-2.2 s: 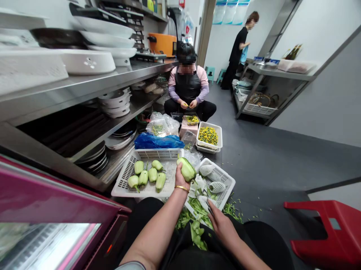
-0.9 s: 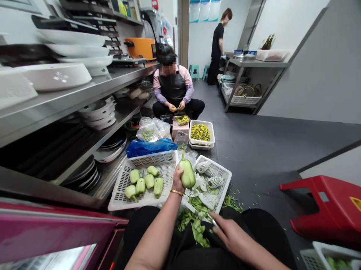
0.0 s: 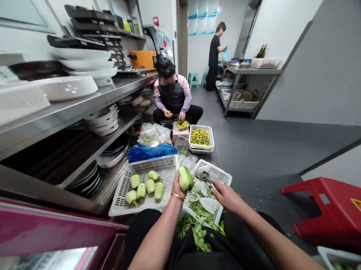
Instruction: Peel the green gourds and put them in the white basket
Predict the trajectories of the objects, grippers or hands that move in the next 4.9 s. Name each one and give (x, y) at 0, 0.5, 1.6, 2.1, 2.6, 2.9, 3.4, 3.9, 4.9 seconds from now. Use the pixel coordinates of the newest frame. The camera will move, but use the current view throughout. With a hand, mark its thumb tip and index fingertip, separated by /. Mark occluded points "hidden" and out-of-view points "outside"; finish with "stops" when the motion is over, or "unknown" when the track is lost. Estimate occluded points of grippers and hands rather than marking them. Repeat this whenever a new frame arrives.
pale green gourd: (186, 178) (184, 176) (187, 178) (189, 181) (184, 179) (184, 177) (190, 181) (190, 181) (190, 184)
metal peeler: (205, 178) (209, 220) (211, 191) (207, 205) (202, 205) (194, 186) (195, 170) (210, 185) (209, 188)
left hand: (179, 169)/(187, 171) (176, 167)/(182, 167) (181, 171)/(187, 170) (182, 171)/(185, 170) (178, 170)/(179, 169) (179, 169)/(183, 169) (183, 170)/(187, 169) (184, 171)/(189, 168) (186, 176)/(192, 175)
right hand: (212, 188)/(207, 180) (214, 223)/(205, 214) (215, 200)/(209, 193) (212, 216)/(204, 208) (207, 212)/(201, 200) (202, 203)/(197, 191) (201, 180)/(196, 172) (216, 196)/(208, 188) (214, 195)/(208, 187)

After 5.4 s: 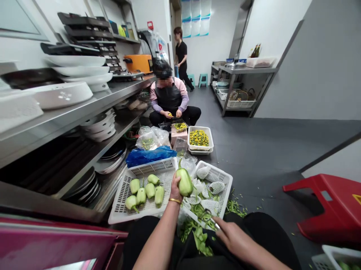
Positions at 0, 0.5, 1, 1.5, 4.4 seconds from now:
metal peeler: (210, 218) (209, 235) (203, 199) (196, 181) (204, 209)
left hand: (179, 177)/(180, 169) (178, 177)/(177, 168) (182, 181)/(183, 170) (181, 181)/(186, 170) (172, 175)/(176, 173)
right hand: (214, 226)/(206, 214) (214, 234)/(204, 225) (207, 214)/(200, 203) (203, 196)/(196, 187) (208, 221)/(202, 208)

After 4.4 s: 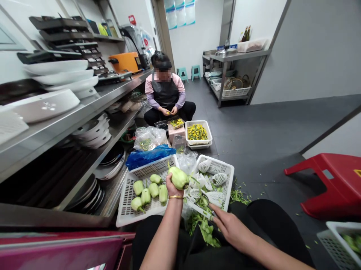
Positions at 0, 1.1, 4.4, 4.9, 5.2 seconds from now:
pale green gourd: (179, 178) (158, 184) hidden hidden (158, 226)
metal peeler: (206, 202) (217, 172) hidden (271, 183) (277, 152)
white foam net sleeve: hidden hidden hidden outside (265, 193)
left hand: (171, 173)/(175, 170) (166, 176)/(165, 178) unknown
right hand: (211, 214)/(204, 202) (221, 179)/(217, 174) unknown

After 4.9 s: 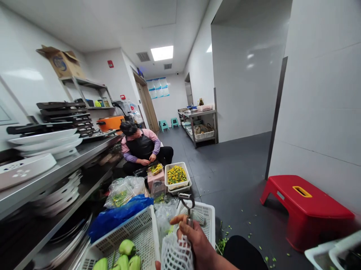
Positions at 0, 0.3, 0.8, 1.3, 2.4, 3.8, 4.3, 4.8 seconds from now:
metal peeler: (188, 207) (201, 184) (190, 213) (172, 225) outside outside (169, 245) (166, 246)
green gourd: hidden hidden (162, 255) (167, 247) (157, 242) (157, 249) (158, 249) (156, 245)
white foam net sleeve: (178, 254) (173, 213) (173, 240) (173, 240) (173, 240) (173, 240) hidden hidden
right hand: (183, 219)/(175, 222) (192, 189)/(189, 189) (184, 223)/(184, 220) (177, 235)/(173, 235) outside outside (175, 264)/(169, 250) (175, 263)/(170, 249)

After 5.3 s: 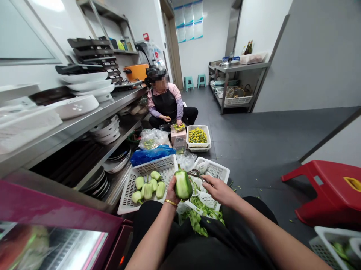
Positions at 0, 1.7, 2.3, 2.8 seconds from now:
metal peeler: (196, 175) (192, 189) (206, 203) (196, 198)
left hand: (175, 176)/(182, 171) (174, 176)/(178, 174) (169, 179)/(178, 180) (176, 175)/(182, 179)
right hand: (202, 181)/(196, 177) (199, 200)/(194, 193) (213, 211)/(207, 208) (202, 212)/(197, 203)

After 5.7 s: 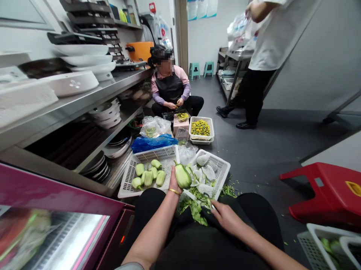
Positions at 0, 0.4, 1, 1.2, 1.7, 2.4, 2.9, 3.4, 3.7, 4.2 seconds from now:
metal peeler: (209, 200) (201, 198) (196, 171) (191, 174) (193, 169) (191, 171) (201, 183) (198, 191) (205, 182) (204, 208)
green gourd: (183, 176) (183, 177) (185, 180) (185, 180) (185, 180) (186, 181) (184, 185) (186, 181) (185, 179) (183, 178)
left hand: (174, 165)/(182, 168) (173, 166)/(183, 168) (179, 170)/(185, 172) (180, 170)/(182, 169) (181, 171)/(182, 168) (180, 170)/(186, 172) (179, 173)/(187, 176) (181, 172)/(183, 170) (178, 170)/(185, 171) (179, 171)/(179, 168)
right hand: (211, 213)/(205, 205) (204, 208)/(200, 197) (201, 180)/(196, 173) (197, 185)/(192, 177) (197, 178)/(193, 170) (197, 180)/(192, 174) (208, 194)/(202, 189) (204, 204)/(198, 194) (211, 192)/(206, 186) (209, 211)/(202, 205)

